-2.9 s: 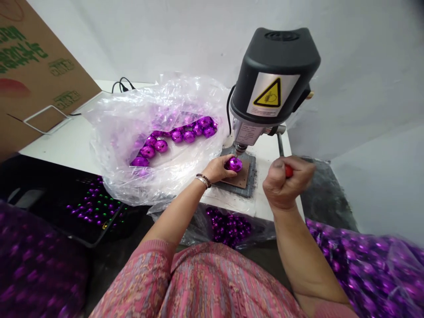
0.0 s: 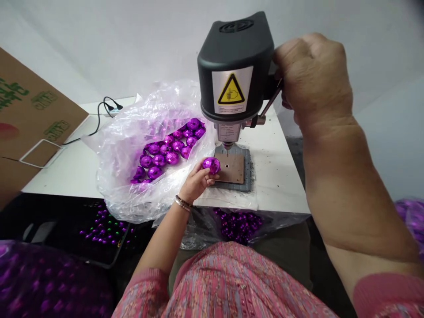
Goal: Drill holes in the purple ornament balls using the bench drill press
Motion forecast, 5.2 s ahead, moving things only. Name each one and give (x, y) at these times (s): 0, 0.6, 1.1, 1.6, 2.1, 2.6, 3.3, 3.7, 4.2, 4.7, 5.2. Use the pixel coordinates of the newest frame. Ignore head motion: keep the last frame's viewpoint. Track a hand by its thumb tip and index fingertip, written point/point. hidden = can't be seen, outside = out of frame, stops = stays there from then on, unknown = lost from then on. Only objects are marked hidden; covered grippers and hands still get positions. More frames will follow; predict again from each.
drill press lever with red knob: hidden (274, 97) (275, 100) (273, 133) (269, 142) (266, 144) (276, 121) (275, 121) (275, 99) stops
purple ornament ball: (211, 166) (222, 161) (227, 162) (228, 163) (228, 163) (229, 163) (237, 215) hidden hidden hidden hidden
purple ornament ball: hidden hidden hidden hidden hidden hidden hidden (187, 151) (204, 163) (211, 167) (217, 162)
left hand: (212, 168)/(210, 159) (228, 164)/(220, 153) (232, 170)/(225, 153) (232, 171)/(227, 154) (232, 171)/(228, 154) (232, 171)/(228, 154) (212, 179)/(215, 160) (185, 157)/(190, 145) (198, 166)/(203, 150) (217, 171)/(213, 156) (221, 164)/(214, 151)

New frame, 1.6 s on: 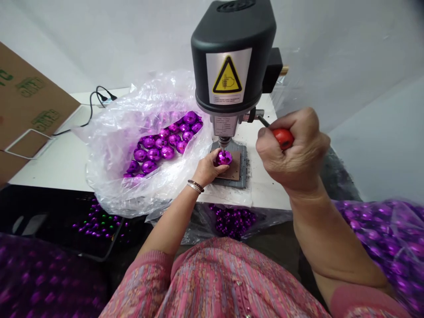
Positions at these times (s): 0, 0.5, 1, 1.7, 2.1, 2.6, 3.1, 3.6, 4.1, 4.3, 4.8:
drill press lever with red knob: (270, 128) (266, 138) (262, 139) (274, 115) (273, 114) (275, 91) (272, 90) (273, 91) (273, 92) (274, 93) (276, 111)
purple ornament ball: (224, 159) (224, 159) (224, 159) (230, 211) hidden hidden hidden hidden hidden hidden hidden
purple ornament ball: hidden hidden hidden hidden (183, 146) (199, 158) (206, 162) (213, 158) (221, 157) stops
left hand: (228, 167)/(223, 149) (228, 167)/(224, 150) (228, 167)/(224, 150) (206, 175)/(210, 156) (181, 151)/(186, 140) (192, 161)/(198, 144) (211, 167)/(209, 151) (217, 160)/(210, 146) (224, 165)/(222, 150) (226, 166)/(225, 148) (227, 167)/(224, 149)
right hand: (264, 131)/(270, 133) (259, 146)/(263, 142) (259, 150)/(260, 151) (277, 101)/(283, 112) (276, 104)/(283, 113) (286, 46)/(296, 67) (282, 35)/(287, 55) (282, 34)/(291, 55) (288, 28)/(289, 54) (288, 28)/(297, 55) (275, 98)/(288, 105)

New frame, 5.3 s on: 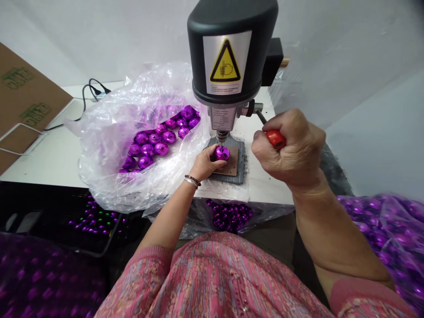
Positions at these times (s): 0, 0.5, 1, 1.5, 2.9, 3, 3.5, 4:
drill press lever with red knob: (266, 125) (264, 131) (260, 134) (274, 105) (270, 87) (270, 86) (272, 84) (273, 83)
purple ornament ball: (222, 154) (222, 154) (222, 154) (220, 171) hidden hidden hidden hidden
purple ornament ball: hidden hidden hidden hidden (210, 156) (211, 155) (216, 153) (221, 153)
left hand: (225, 162)/(223, 145) (225, 162)/(223, 145) (224, 162)/(222, 145) (220, 183)/(226, 162) (212, 160)/(208, 149) (214, 159)/(210, 148) (219, 157)/(217, 148) (222, 160)/(221, 144)
right hand: (260, 130)/(264, 133) (256, 140)/(260, 138) (252, 147)/(255, 146) (279, 84)/(280, 97) unknown

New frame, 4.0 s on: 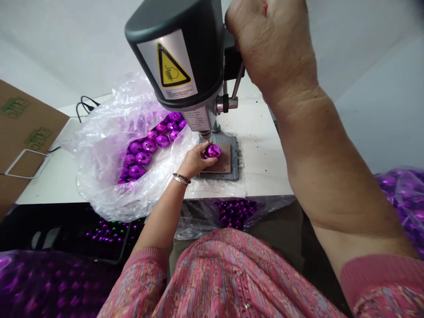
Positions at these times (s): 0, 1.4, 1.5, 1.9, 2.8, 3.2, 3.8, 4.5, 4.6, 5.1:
drill press lever with red knob: (239, 78) (237, 130) (237, 130) (238, 105) (239, 98) (239, 75) (238, 84) (238, 98) (238, 112) (236, 124)
purple ornament ball: hidden hidden hidden hidden (173, 138) (191, 157) (208, 152) (214, 153) stops
left hand: (214, 160)/(212, 143) (217, 160)/(214, 144) (216, 161)/(213, 144) (216, 163)/(213, 146) (173, 140)/(170, 133) (187, 156)/(190, 145) (211, 156)/(205, 144) (216, 161)/(210, 144) stops
right hand: outside/(256, 29) (234, 140)/(235, 139) (235, 142)/(234, 141) (239, 101)/(242, 109) (233, 83)/(243, 95) (237, 12)/(251, 37) unknown

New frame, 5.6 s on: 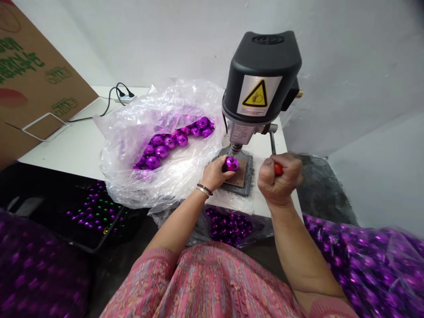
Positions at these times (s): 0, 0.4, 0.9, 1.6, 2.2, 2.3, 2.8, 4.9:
drill press lever with red knob: (274, 152) (293, 124) (293, 126) (290, 108) (290, 108) (289, 109) (296, 124) (294, 126)
purple ornament ball: (231, 164) (229, 178) hidden hidden hidden hidden hidden hidden
purple ornament ball: hidden hidden hidden (220, 165) (226, 162) (229, 163) (231, 164) hidden
left hand: (232, 173)/(230, 156) (226, 190)/(233, 170) (164, 151)/(158, 150) (221, 166)/(219, 160) (229, 166)/(225, 159) (231, 169)/(228, 157) (234, 172)/(231, 156) (178, 147)/(174, 136)
right hand: (269, 161)/(271, 160) (298, 102)/(299, 111) (294, 110)/(298, 118) (305, 62)/(302, 83) (308, 59)/(301, 82) (308, 57)/(302, 83) (292, 110)/(304, 120) (298, 113)/(300, 121)

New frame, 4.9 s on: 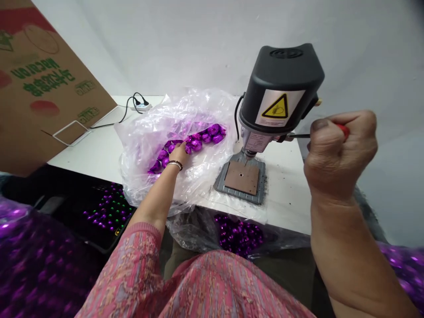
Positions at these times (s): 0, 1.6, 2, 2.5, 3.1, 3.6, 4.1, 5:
drill press lever with red knob: (314, 135) (310, 117) (311, 117) (308, 118) (309, 119) (310, 120) (311, 119) (308, 145)
purple ornament ball: (187, 148) (66, 177) hidden hidden hidden hidden hidden hidden
purple ornament ball: hidden hidden (164, 159) (214, 164) (231, 167) (235, 166) (241, 168) (243, 171)
left hand: (189, 153)/(186, 142) (43, 170)/(66, 164) (168, 166)/(175, 159) (214, 164)/(215, 161) (237, 174)/(231, 156) (238, 169)/(234, 156) (243, 177)/(241, 160) (245, 180)/(244, 163)
right hand: (318, 123)/(320, 131) (322, 79)/(313, 93) (324, 84)/(318, 95) (330, 74)/(326, 91) (333, 71)/(333, 91) (333, 69)/(332, 91) (335, 67)/(331, 90) (307, 148)/(306, 153)

